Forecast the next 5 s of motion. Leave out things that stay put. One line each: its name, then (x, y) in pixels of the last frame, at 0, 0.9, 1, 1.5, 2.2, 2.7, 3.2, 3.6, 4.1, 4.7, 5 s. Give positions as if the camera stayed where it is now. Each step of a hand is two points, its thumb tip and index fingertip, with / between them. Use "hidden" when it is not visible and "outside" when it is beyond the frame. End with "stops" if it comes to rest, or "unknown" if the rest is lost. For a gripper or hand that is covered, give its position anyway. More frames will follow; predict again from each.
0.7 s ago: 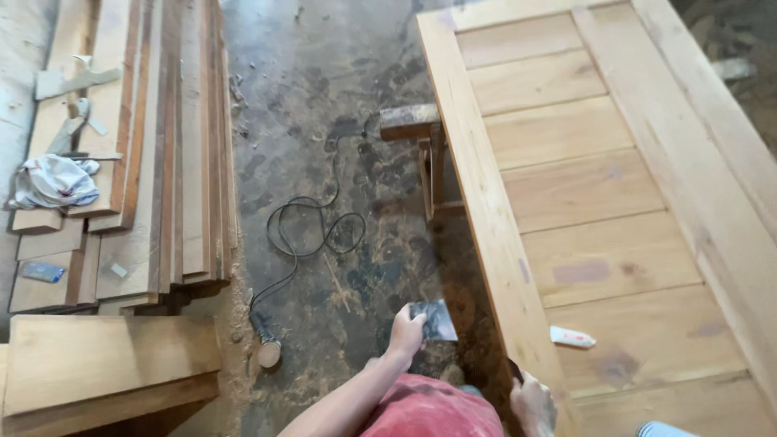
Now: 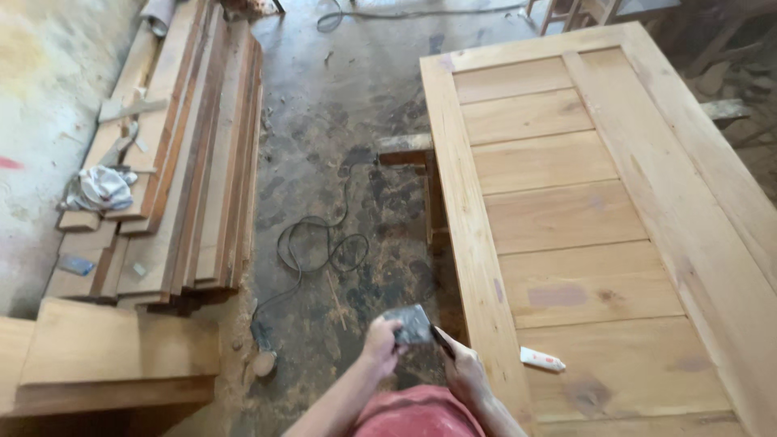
square metal putty scraper with pink filler: (407, 325) (431, 304) (436, 302) (416, 280) (402, 267) (433, 277) (437, 281) (432, 290) (428, 275) (427, 292) (452, 304)
dark square metal putty scraper: (442, 341) (507, 421) (509, 414) (483, 407) (531, 423) (496, 387) (483, 334) (463, 292) (452, 298) (497, 399) (512, 369)
left hand: (399, 321)/(403, 313) (421, 300)/(425, 291) (424, 299)/(429, 289) (408, 274)/(417, 268) (399, 260)/(405, 256) (427, 268)/(434, 264) (430, 271)/(439, 269) (432, 274)/(442, 276) (430, 261)/(439, 262) (419, 278)/(428, 277) (444, 295)/(452, 292)
right hand: (443, 348)/(438, 328) (509, 425)/(506, 415) (510, 427)/(518, 419) (498, 424)/(520, 416) (530, 411)/(541, 422) (488, 398)/(499, 386) (485, 336)/(484, 333) (471, 286)/(464, 291) (455, 292)/(460, 292) (488, 403)/(498, 401) (505, 380)/(514, 376)

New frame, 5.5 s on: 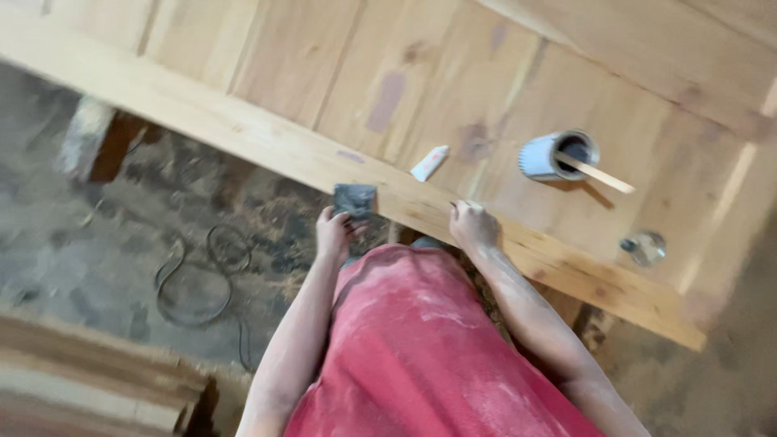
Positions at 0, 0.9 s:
dark square metal putty scraper: (454, 206) (368, 197)
left hand: (344, 217)/(343, 206) (371, 214)/(379, 219)
right hand: (449, 213)/(453, 212) (376, 204)/(379, 203)

